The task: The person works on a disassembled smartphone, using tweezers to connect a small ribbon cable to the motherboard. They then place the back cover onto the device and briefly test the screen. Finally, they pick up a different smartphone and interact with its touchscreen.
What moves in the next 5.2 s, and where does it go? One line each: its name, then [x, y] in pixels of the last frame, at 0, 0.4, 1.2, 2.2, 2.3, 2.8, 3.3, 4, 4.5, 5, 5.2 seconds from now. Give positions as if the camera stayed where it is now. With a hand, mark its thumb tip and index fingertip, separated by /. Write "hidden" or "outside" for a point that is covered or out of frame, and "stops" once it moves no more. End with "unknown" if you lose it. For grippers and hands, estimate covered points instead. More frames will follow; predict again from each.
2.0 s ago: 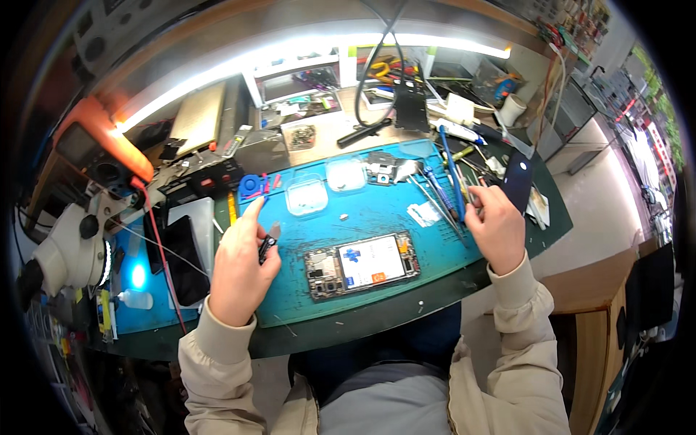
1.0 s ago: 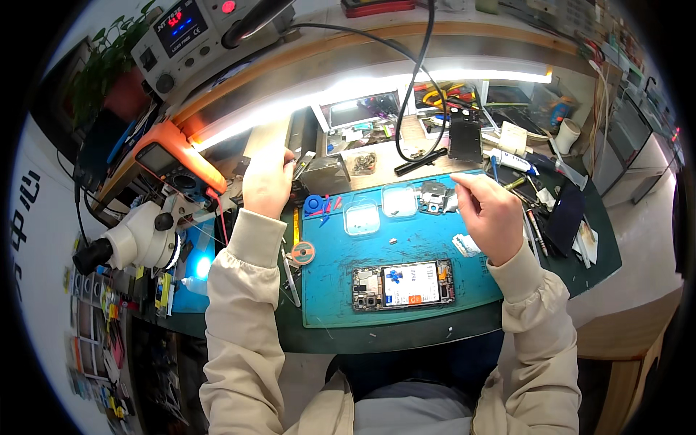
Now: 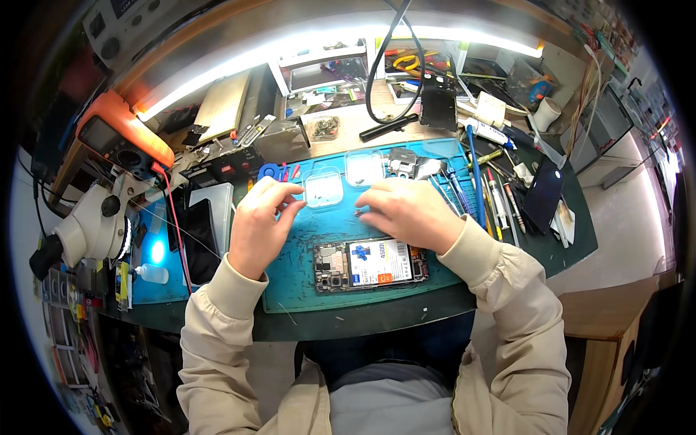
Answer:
dark intact smartphone: [543, 195] [543, 195] [543, 195] [543, 195] [543, 195] [535, 194] [552, 179] [535, 232] [513, 237] [509, 234] [509, 234]
left hand: [298, 204]/[300, 193] [327, 253]/[329, 209] [317, 286]/[342, 216] [169, 279]/[159, 265] [171, 282]/[160, 267] [184, 278]/[175, 261] [190, 291]/[175, 270] [524, 289]/[518, 244] [505, 290]/[501, 239] [494, 259]/[501, 238] [487, 251]/[501, 238]
right hand: [368, 219]/[370, 210] [378, 205]/[383, 201] [385, 249]/[377, 230] [414, 236]/[419, 232] [434, 244]/[432, 237] [533, 189]/[569, 180] [545, 208]/[567, 179] [514, 275]/[534, 228] [562, 260]/[536, 230] [517, 285]/[525, 231] [509, 292]/[524, 232]

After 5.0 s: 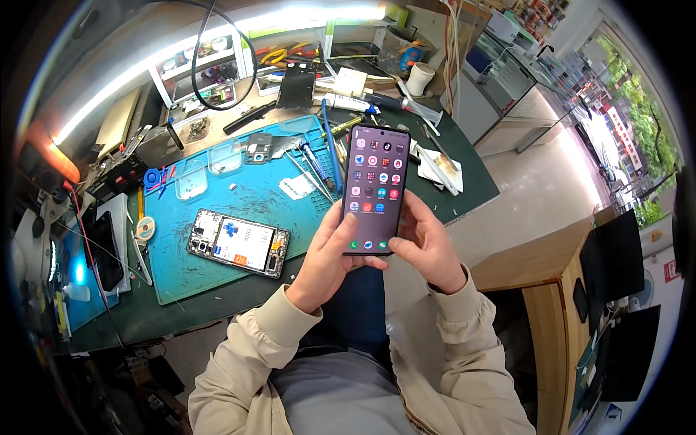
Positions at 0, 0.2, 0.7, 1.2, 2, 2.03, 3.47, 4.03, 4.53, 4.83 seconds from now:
dark intact smartphone: [374, 190] [375, 191] [398, 206] [401, 206] [399, 205] [400, 205] [394, 203] [280, 287] [149, 314] [138, 321]
left hand: [349, 214]/[365, 196] [340, 207]/[366, 196] [355, 221]/[377, 208] [361, 229]/[377, 208] [346, 218]/[376, 207] [346, 217]/[376, 206] [341, 213]/[374, 205] [259, 312]/[331, 261] [165, 323]/[244, 258] [156, 330]/[239, 259]
right hand: [392, 238]/[392, 185] [386, 248]/[391, 185] [426, 174]/[423, 139] [409, 155]/[419, 133] [432, 169]/[420, 151] [432, 169]/[420, 151] [413, 186]/[417, 148] [369, 183]/[328, 175] [292, 221]/[265, 233] [292, 220]/[261, 232]

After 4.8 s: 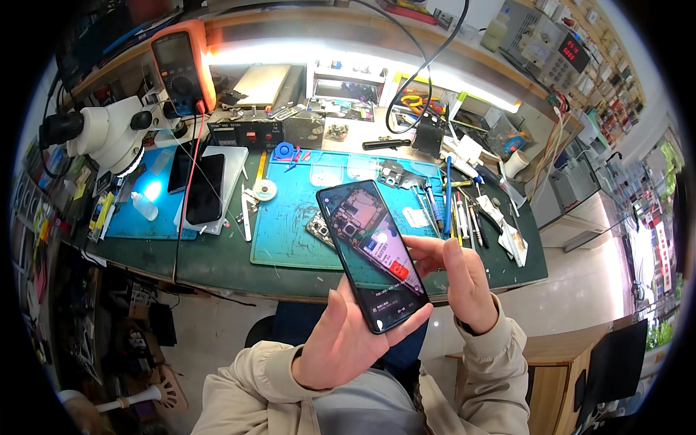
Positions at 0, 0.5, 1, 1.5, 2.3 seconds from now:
dark intact smartphone: [373, 257] [380, 254] [380, 254] [385, 251] [499, 239]
left hand: [325, 276]/[388, 251] [332, 279]/[389, 247] [336, 279]/[388, 246] [344, 276]/[393, 244] [441, 319]/[450, 275]
right hand: [450, 237]/[404, 239] [459, 237]/[414, 238] [456, 239]/[413, 237] [448, 246]/[415, 237] [488, 259]/[524, 235]

